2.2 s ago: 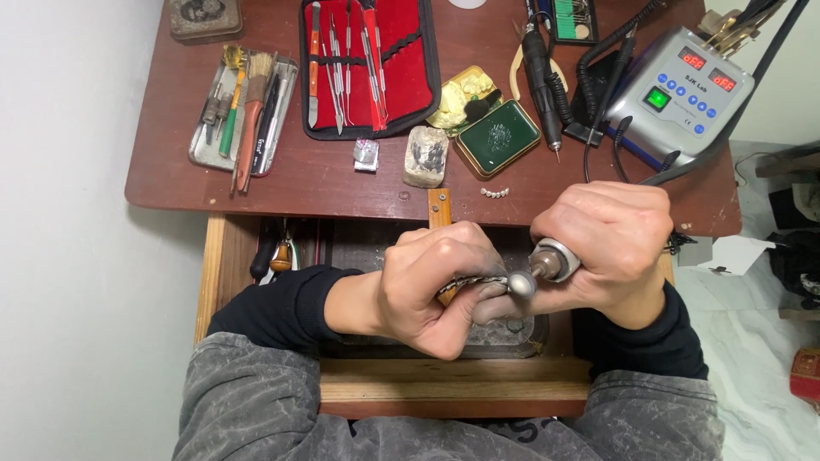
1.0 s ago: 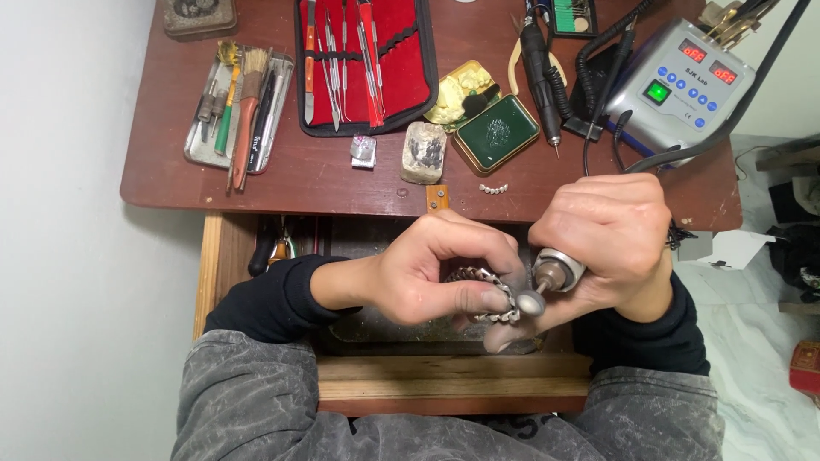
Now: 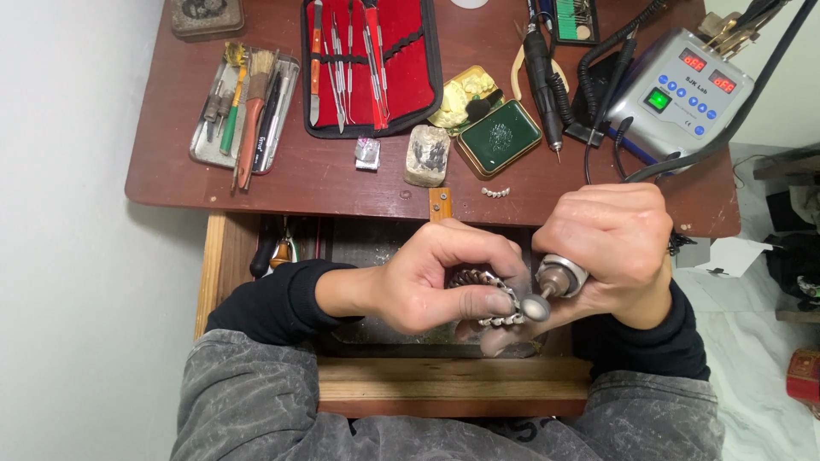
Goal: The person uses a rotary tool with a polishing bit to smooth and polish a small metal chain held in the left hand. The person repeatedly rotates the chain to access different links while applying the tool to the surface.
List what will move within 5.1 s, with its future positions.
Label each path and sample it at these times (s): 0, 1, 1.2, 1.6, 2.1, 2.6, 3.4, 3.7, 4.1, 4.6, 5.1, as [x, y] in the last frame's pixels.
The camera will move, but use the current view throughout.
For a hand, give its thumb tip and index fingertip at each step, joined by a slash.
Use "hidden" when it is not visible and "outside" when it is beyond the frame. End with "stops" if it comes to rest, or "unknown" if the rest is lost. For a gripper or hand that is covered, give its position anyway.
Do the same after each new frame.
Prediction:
left hand: [507, 303]/[522, 301] [511, 308]/[527, 303] [509, 299]/[524, 298] [505, 290]/[520, 286] [503, 285]/[514, 281] [505, 290]/[516, 285] [505, 301]/[524, 296] [507, 294]/[526, 297] [506, 292]/[516, 291] [508, 294]/[521, 293] [507, 287]/[519, 283]
right hand: [511, 330]/[551, 256] [505, 337]/[552, 258] [508, 326]/[552, 256] [518, 309]/[554, 258] [515, 305]/[552, 255] [508, 313]/[550, 250] [500, 324]/[552, 254] [504, 317]/[552, 258] [501, 312]/[550, 253] [502, 317]/[552, 255] [506, 308]/[556, 260]

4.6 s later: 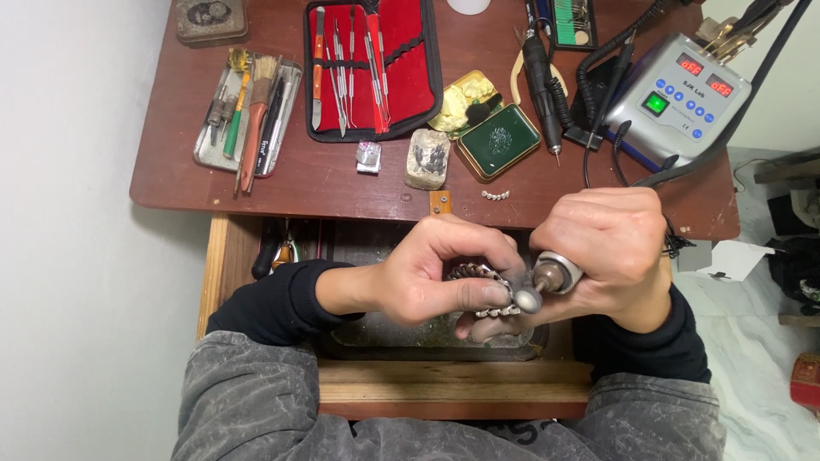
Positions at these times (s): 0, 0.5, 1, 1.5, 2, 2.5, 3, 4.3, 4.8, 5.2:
silver metal link chain: [495, 286] [495, 282] [494, 282] [495, 284] [494, 280] [496, 283] [496, 278] [514, 247] [422, 144] [396, 131]
silver rotary handpiece with polishing wheel: [553, 274] [553, 278] [560, 270] [555, 272] [555, 271] [555, 270] [580, 276] [589, 313] [511, 145] [488, 162]
left hand: [506, 295]/[519, 294] [505, 288]/[518, 285] [501, 289]/[516, 288] [501, 289]/[515, 288] [500, 283]/[513, 279] [502, 288]/[519, 285] [502, 281]/[510, 274] [505, 240]/[508, 224] [420, 146]/[428, 129] [383, 116]/[394, 109]
right hand: [500, 318]/[550, 257] [505, 309]/[554, 262] [498, 316]/[553, 255] [493, 312]/[551, 258] [495, 303]/[549, 255] [498, 309]/[552, 255] [480, 326]/[563, 255] [514, 270]/[536, 245] [506, 166]/[501, 125] [491, 180]/[481, 149]

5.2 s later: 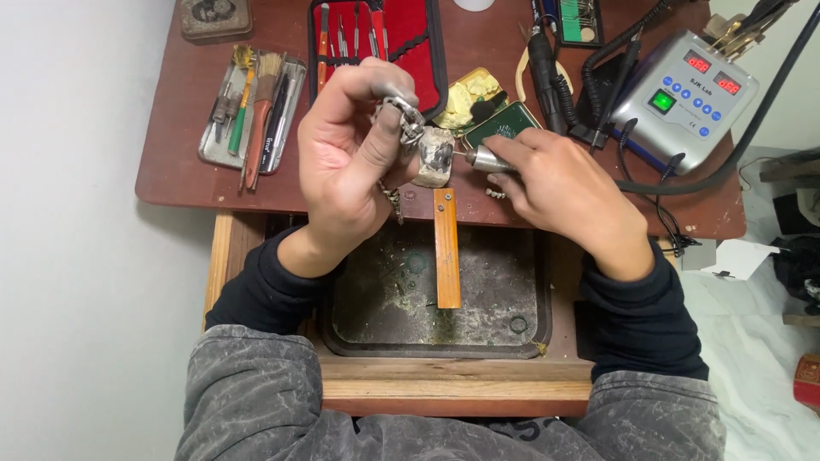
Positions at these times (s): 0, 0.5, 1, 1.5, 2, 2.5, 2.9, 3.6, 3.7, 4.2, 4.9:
silver metal link chain: [405, 125] [405, 129] [406, 132] [408, 132] [407, 132] [408, 132] [409, 133] [411, 134] [431, 147] [491, 232] [500, 280]
silver rotary handpiece with polishing wheel: [495, 159] [500, 165] [497, 164] [496, 164] [496, 164] [496, 165] [497, 165] [502, 169] [511, 163] [595, 218] [560, 269]
left hand: [393, 110]/[403, 103] [392, 115]/[402, 106] [393, 118]/[404, 112] [396, 118]/[406, 110] [394, 121]/[404, 112] [396, 120]/[405, 113] [393, 121]/[408, 112] [398, 122]/[415, 113] [424, 139]/[436, 125] [500, 230]/[504, 224] [510, 279]/[523, 273]
right hand: [497, 176]/[488, 145] [508, 180]/[492, 154] [504, 181]/[487, 150] [501, 181]/[486, 149] [507, 181]/[486, 149] [503, 182]/[486, 152] [505, 183]/[487, 150] [504, 185]/[501, 171] [509, 181]/[499, 156] [551, 260]/[566, 192] [515, 304]/[548, 245]

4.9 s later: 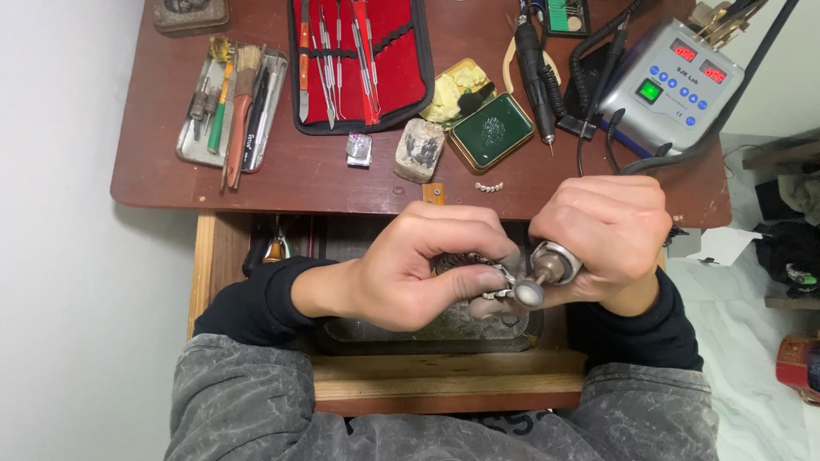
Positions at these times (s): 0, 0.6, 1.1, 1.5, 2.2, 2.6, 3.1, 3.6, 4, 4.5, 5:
silver rotary handpiece with polishing wheel: [553, 264] [556, 264] [553, 258] [554, 258] [558, 262] [557, 267] [568, 279] [552, 266] [554, 267] [551, 260] [553, 271]
left hand: [504, 275]/[517, 268] [506, 281]/[517, 273] [507, 283]/[514, 277] [506, 278]/[510, 274] [507, 282]/[510, 277] [509, 285]/[509, 279] [505, 288]/[518, 283] [504, 292]/[521, 283] [502, 286]/[519, 278] stops
right hand: [509, 301]/[542, 239] [517, 305]/[543, 240] [506, 317]/[547, 240] [502, 306]/[544, 239] [504, 308]/[543, 239] [524, 311]/[548, 244] [538, 303]/[554, 250] [499, 323]/[543, 246] [492, 316]/[545, 245] [498, 311]/[546, 245] [507, 311]/[546, 245]

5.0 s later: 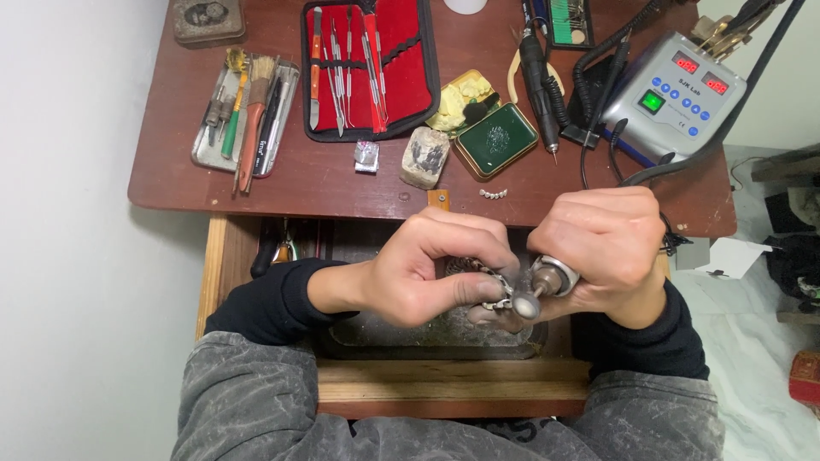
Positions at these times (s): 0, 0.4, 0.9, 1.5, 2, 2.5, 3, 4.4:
silver metal link chain: [496, 284] [497, 280] [494, 284] [493, 281] [493, 283] [484, 235] [502, 255] [497, 274]
silver rotary handpiece with polishing wheel: [551, 277] [573, 273] [556, 272] [551, 276] [561, 272] [571, 253] [580, 258] [550, 258]
left hand: [500, 287]/[516, 280] [499, 277]/[510, 274] [498, 283]/[501, 278] [497, 280]/[500, 276] [493, 286]/[502, 275] [490, 234]/[503, 226] [501, 266]/[500, 256] [491, 272]/[476, 279]
right hand: [505, 315]/[544, 252] [507, 302]/[561, 252] [495, 310]/[549, 252] [503, 311]/[543, 255] [502, 308]/[550, 255] [498, 279]/[552, 238] [511, 258]/[547, 235] [492, 304]/[543, 239]

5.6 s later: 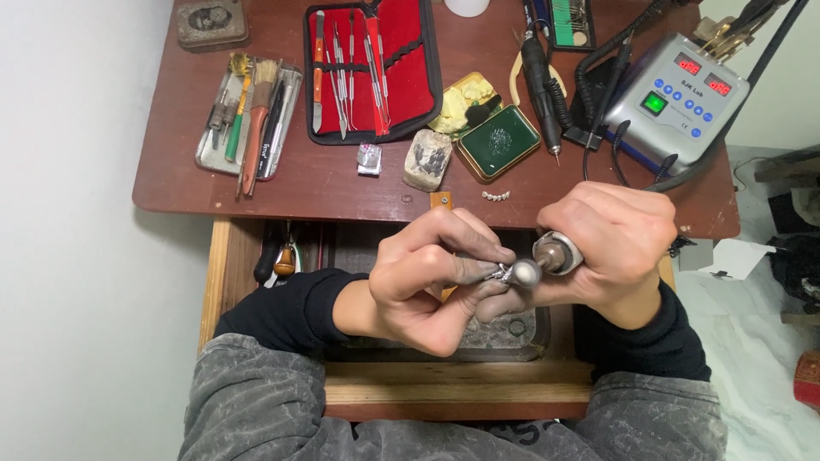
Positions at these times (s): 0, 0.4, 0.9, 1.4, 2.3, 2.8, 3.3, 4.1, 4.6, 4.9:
silver metal link chain: [498, 273] [502, 285] [510, 282] [499, 278] [499, 282] [498, 283] [500, 288] [499, 285] [497, 284] [493, 289]
silver rotary handpiece with polishing wheel: [555, 254] [581, 258] [569, 271] [562, 262] [553, 266] [554, 264] [557, 267] [552, 269] [564, 264] [559, 270]
left hand: [497, 275]/[484, 279] [507, 288]/[491, 277] [513, 286]/[534, 271] [500, 277]/[516, 274] [508, 276]/[519, 283] [507, 275]/[520, 284] [509, 285]/[526, 291] [514, 282]/[525, 291] [503, 276]/[520, 280] [501, 287]/[510, 289]
right hand: [497, 303]/[552, 233] [500, 329]/[570, 236] [498, 321]/[553, 250] [499, 311]/[549, 241] [514, 297]/[544, 244] [517, 296]/[545, 242] [515, 306]/[548, 244] [504, 288]/[539, 248] [504, 280]/[539, 245] [512, 304]/[548, 246]

